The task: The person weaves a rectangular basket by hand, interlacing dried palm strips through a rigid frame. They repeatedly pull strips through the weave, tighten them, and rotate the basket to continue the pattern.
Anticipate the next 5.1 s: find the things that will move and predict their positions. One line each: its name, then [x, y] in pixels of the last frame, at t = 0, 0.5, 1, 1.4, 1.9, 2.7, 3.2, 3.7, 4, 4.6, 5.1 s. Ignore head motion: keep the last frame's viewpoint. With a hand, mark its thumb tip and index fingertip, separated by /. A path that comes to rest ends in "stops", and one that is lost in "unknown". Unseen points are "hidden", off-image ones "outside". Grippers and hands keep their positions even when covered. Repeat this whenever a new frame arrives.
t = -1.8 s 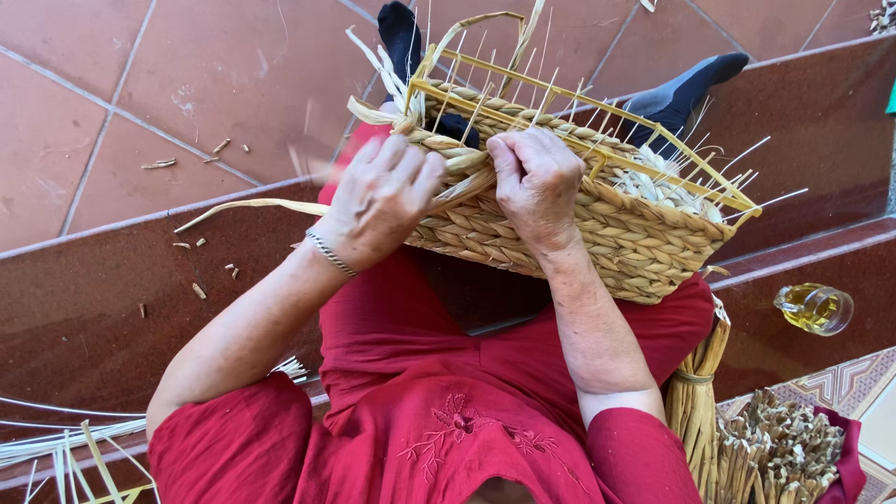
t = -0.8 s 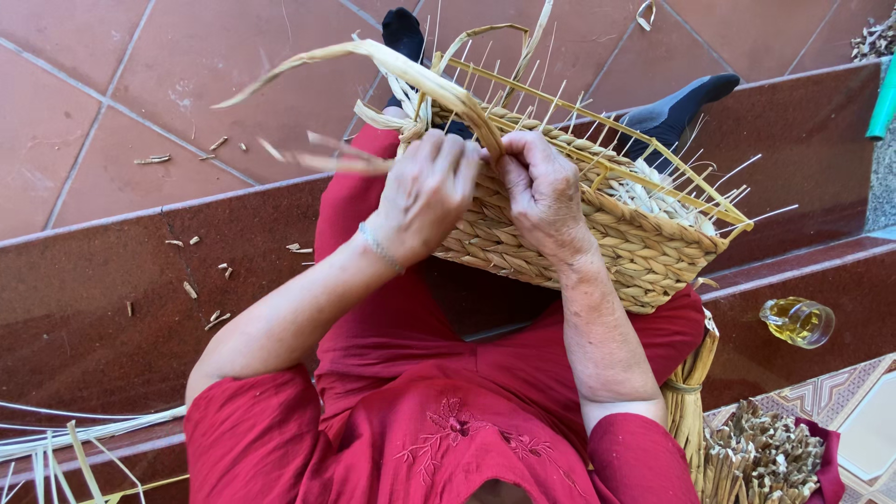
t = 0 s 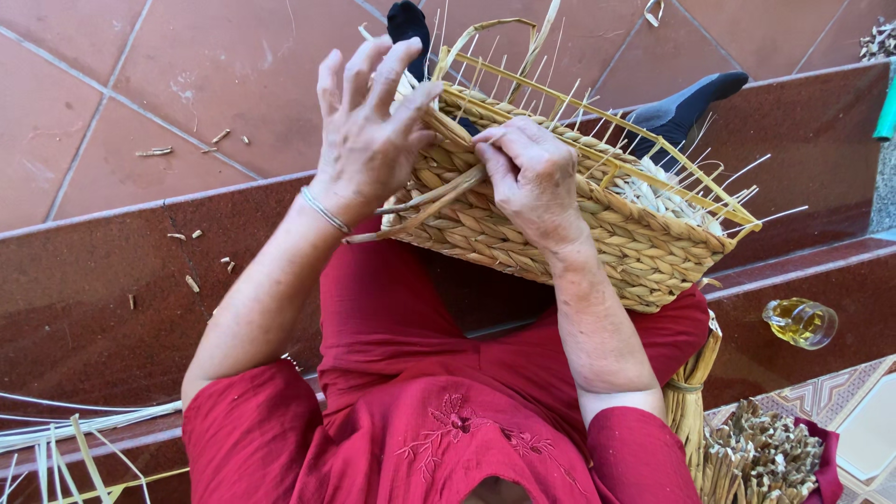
rectangular woven basket: [577, 207] [592, 206] [601, 198] [574, 205] [550, 210] [530, 211] [523, 218] [532, 215] [530, 217] [537, 202] [531, 207]
long dried palm strip: [437, 119] [394, 124] hidden hidden hidden [408, 177] [421, 23] [438, 10] outside [591, 32] [663, 180]
left hand: [430, 129]/[434, 98] [432, 192]/[429, 161] [439, 137]/[456, 126] [467, 130]/[462, 125] [425, 126]/[436, 72] [394, 184]/[376, 174] [438, 118]/[444, 104] [459, 115]/[473, 102] [458, 109]/[457, 88] [451, 91]/[454, 93] [446, 95]/[455, 91]
right hand: [486, 147]/[483, 141] [503, 126]/[504, 111] [482, 144]/[482, 129] [491, 147]/[488, 131] [464, 150]/[466, 140] [452, 151]/[447, 129] [463, 131]/[470, 110] [428, 148]/[461, 128] [453, 146]/[469, 125] [556, 59]/outside [595, 142]/[590, 128]

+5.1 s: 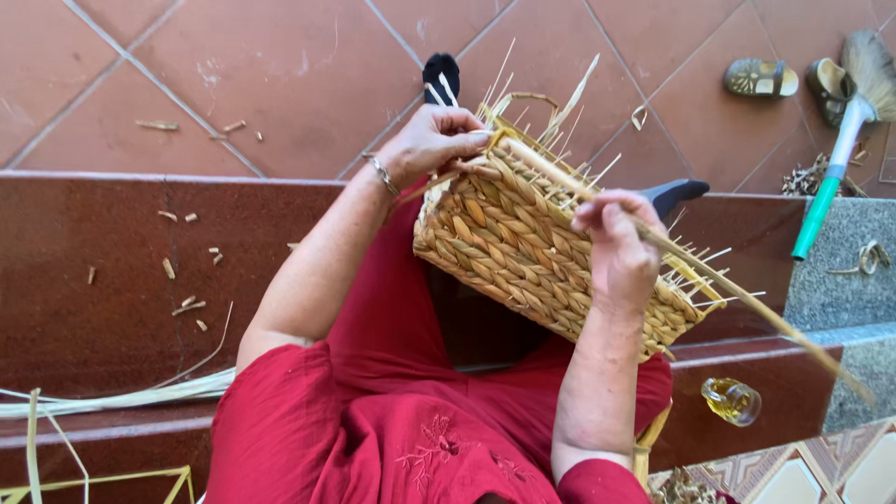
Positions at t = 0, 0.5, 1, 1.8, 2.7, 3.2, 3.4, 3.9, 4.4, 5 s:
rectangular woven basket: [557, 241] [555, 238] [546, 236] [544, 239] [547, 240] [558, 248] [569, 225] [631, 209] [658, 273] [654, 297]
long dried palm strip: [658, 241] [639, 234] [495, 136] [369, 84] [414, 127] [438, 150] [469, 128] [504, 270] [496, 300] [489, 371]
left hand: [481, 133]/[486, 132] [442, 125]/[438, 110] [370, 110]/[367, 102] [453, 121]/[462, 153] [464, 131]/[436, 113] unknown
right hand: [608, 200]/[604, 188] [550, 184]/[558, 162] [562, 201]/[592, 194] [492, 156]/[501, 150] [488, 160]/[504, 152] [490, 150]/[508, 157] [560, 143]/[591, 150] [712, 249]/[739, 238] [673, 294]/[699, 285] [671, 283]/[682, 279]

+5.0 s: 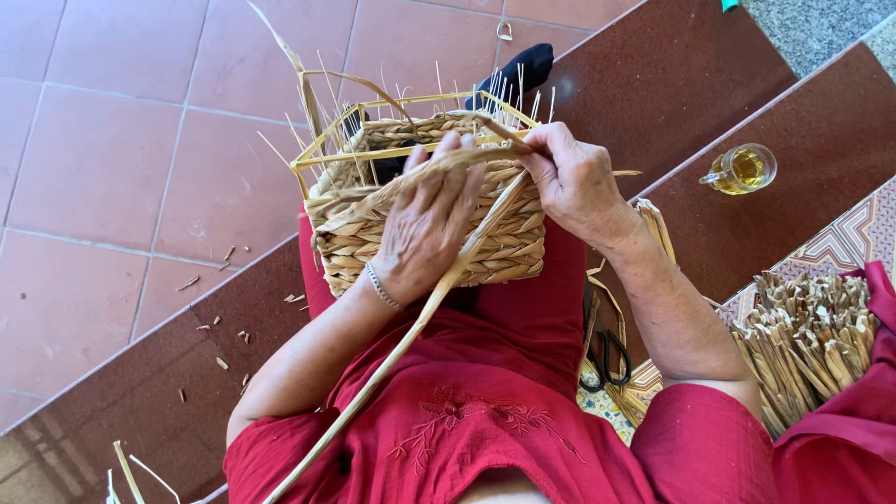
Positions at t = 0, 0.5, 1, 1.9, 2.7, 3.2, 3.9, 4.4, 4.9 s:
long dried palm strip: [413, 336] [428, 358] [444, 360] [434, 354] [258, 158] [288, 218] [307, 240] [347, 253] [344, 221]
left hand: [453, 210]/[469, 165] [479, 240]/[482, 215] [502, 207]/[499, 199] [447, 232]/[483, 199] [452, 178]/[450, 140] [471, 198]/[463, 186] [415, 204]/[414, 185] [415, 229]/[410, 222] [419, 244]/[423, 215]
right hand: [522, 152]/[527, 142] [517, 157]/[520, 150] [512, 166]/[507, 154] [492, 157]/[507, 142] [498, 184]/[492, 168] [497, 177]/[488, 162] [474, 194]/[482, 186] [473, 174]/[490, 173] [474, 198]/[461, 174]

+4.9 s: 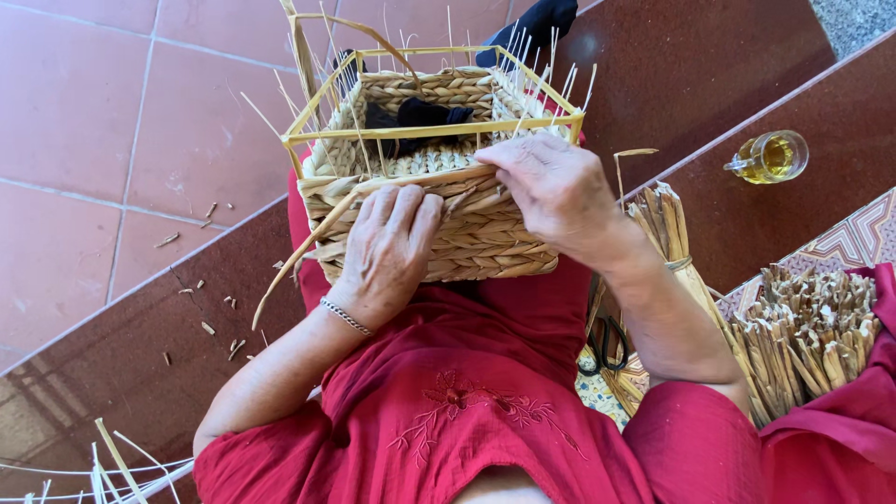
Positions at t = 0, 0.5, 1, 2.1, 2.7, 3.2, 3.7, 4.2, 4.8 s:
rectangular woven basket: [431, 168] [449, 172] [451, 176] [457, 180] [461, 191] [450, 185] [444, 185] [451, 181] [453, 183]
long dried palm strip: [350, 199] [302, 176] hidden [409, 291] [406, 288] [406, 265] stops
left hand: [432, 229]/[438, 198] [394, 200]/[398, 160] [482, 204]/[507, 176] [512, 189]/[522, 195] [416, 143]/[426, 95] [462, 185]/[459, 182] [434, 185]/[416, 200] [412, 202]/[387, 186] [432, 198]/[456, 165]
right hand: [496, 180]/[482, 155] [493, 200]/[496, 181] [515, 231]/[518, 213] [503, 240]/[524, 229] [512, 215]/[512, 190] [571, 207]/[586, 194] [543, 202]/[557, 183] [589, 173]/[606, 167] [559, 183]/[564, 164]

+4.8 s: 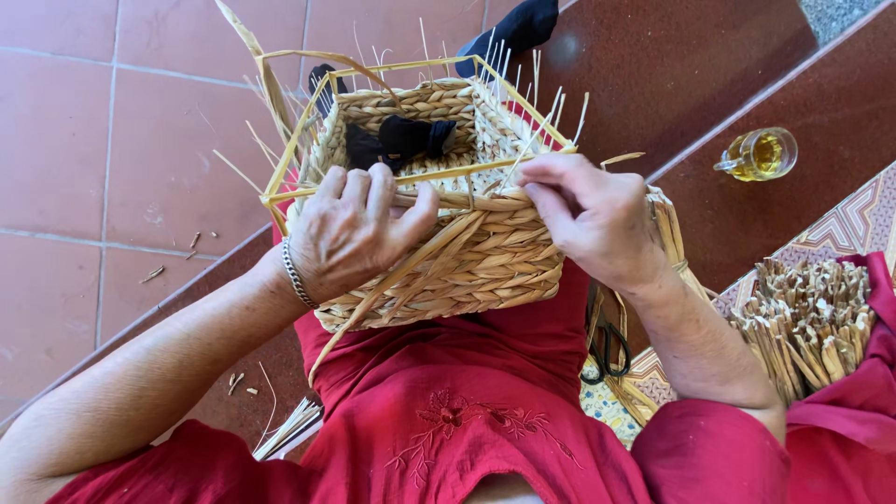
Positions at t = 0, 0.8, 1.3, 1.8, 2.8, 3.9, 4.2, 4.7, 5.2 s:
long dried palm strip: [385, 283] [410, 243] [367, 277] [441, 212] [262, 134] [313, 277] hidden hidden hidden
left hand: [401, 211]/[421, 176] [388, 258]/[399, 240] [495, 364]/[503, 316] [429, 232]/[428, 206] [429, 174]/[412, 155] [456, 204]/[474, 180] [471, 183]/[492, 149] [470, 180]/[470, 118] [470, 179]/[490, 134]
right hand: [526, 185]/[529, 167] [536, 181]/[547, 179] [500, 233]/[481, 226] [537, 188]/[559, 195] [548, 207]/[569, 224] [523, 232]/[549, 244] [519, 233]/[553, 232] [507, 205]/[492, 177] [496, 191]/[474, 173]

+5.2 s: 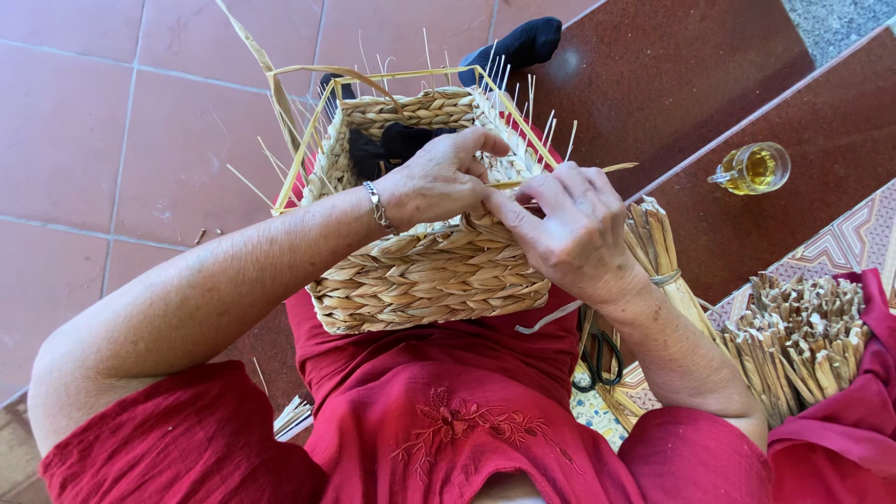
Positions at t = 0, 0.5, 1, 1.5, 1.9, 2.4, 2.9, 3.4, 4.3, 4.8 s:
rectangular woven basket: [420, 203] [425, 193] [431, 190] [430, 193] [432, 196] [434, 193] [434, 198] [437, 195] [432, 197] [441, 199]
long dried palm strip: hidden [395, 194] [546, 153] [566, 198] [679, 273] [637, 230] [677, 230] hidden hidden [748, 232]
left hand: [483, 196]/[504, 153] [443, 227]/[459, 193] [482, 213]/[472, 188] [480, 211]/[467, 210] [482, 207]/[490, 184] [511, 197]/[499, 195] [493, 249]/[503, 212] [491, 240]/[495, 224] [519, 198]/[540, 167] [527, 245]/[532, 197]
right hand: [510, 210]/[490, 192] [499, 222]/[497, 215] [546, 238]/[553, 240] [548, 298]/[581, 302] [642, 259]/[674, 273] [538, 263]/[549, 236] [546, 219]/[545, 205] [516, 205]/[555, 197] [539, 248]/[546, 223] [547, 209]/[555, 193]

